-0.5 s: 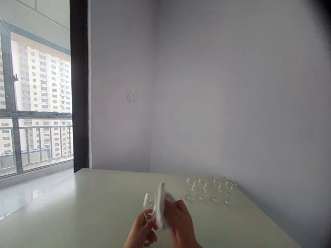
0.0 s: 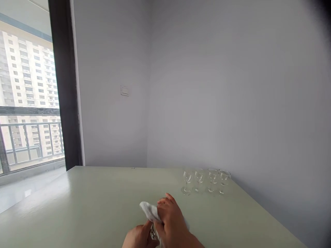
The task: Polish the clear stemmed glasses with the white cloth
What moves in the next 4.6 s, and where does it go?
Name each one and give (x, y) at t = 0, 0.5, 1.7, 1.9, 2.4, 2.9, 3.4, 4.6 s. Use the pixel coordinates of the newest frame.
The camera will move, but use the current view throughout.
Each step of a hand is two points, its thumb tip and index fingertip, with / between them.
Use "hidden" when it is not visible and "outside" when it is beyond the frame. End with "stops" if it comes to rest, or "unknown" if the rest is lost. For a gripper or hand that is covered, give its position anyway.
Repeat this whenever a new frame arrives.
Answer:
clear stemmed glass: (155, 229) (150, 209) (152, 211) (151, 211) (162, 221) (158, 219) (155, 209) (158, 222)
white cloth: (152, 214) (163, 227) (160, 224) (162, 224) (172, 219) (169, 218) (165, 215) (169, 216)
left hand: (152, 236)/(156, 230) (152, 221)/(150, 216) (142, 213)/(148, 200) (143, 216)/(147, 206) (158, 236)/(155, 229) (154, 223)/(154, 238) (146, 217)/(148, 215) (150, 222)/outside
right hand: (156, 218)/(154, 221) (161, 202)/(156, 214) (154, 218)/(154, 218) (156, 215)/(155, 214) (171, 234)/(165, 227) (169, 230)/(164, 224) (160, 216)/(157, 212) (175, 224)/(168, 227)

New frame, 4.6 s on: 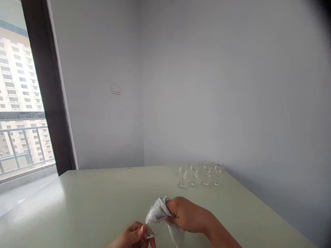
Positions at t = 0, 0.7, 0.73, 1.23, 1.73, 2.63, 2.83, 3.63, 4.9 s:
clear stemmed glass: (152, 222) (141, 202) (140, 205) (158, 219) (153, 212) (145, 204) (141, 207) (127, 209) (132, 204)
white cloth: (164, 214) (153, 190) (145, 196) (155, 201) (162, 213) (143, 228) (139, 237) (148, 228) (139, 228)
left hand: (145, 223)/outside (141, 209)/(146, 215) (141, 210)/(145, 218) (156, 226)/(156, 239) (151, 220)/(156, 224) (139, 206)/(149, 203) (144, 209)/(146, 209) (138, 209)/(130, 199) (143, 213)/(142, 215)
right hand: (170, 221)/(163, 225) (155, 209)/(150, 195) (148, 221)/(143, 204) (159, 199)/(163, 211) (165, 187)/(159, 203) (148, 238)/(135, 236) (147, 239)/outside (147, 213)/(145, 218) (146, 222)/(146, 219)

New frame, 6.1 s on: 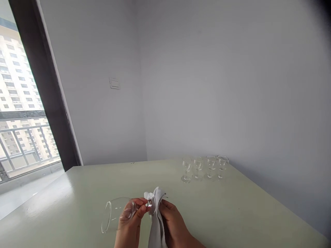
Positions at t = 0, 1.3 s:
clear stemmed glass: (124, 211) (144, 213)
white cloth: (157, 217) (154, 230)
left hand: (145, 204)/(143, 205) (154, 215)/(152, 215)
right hand: (155, 201)/(152, 206) (151, 208)/(150, 220)

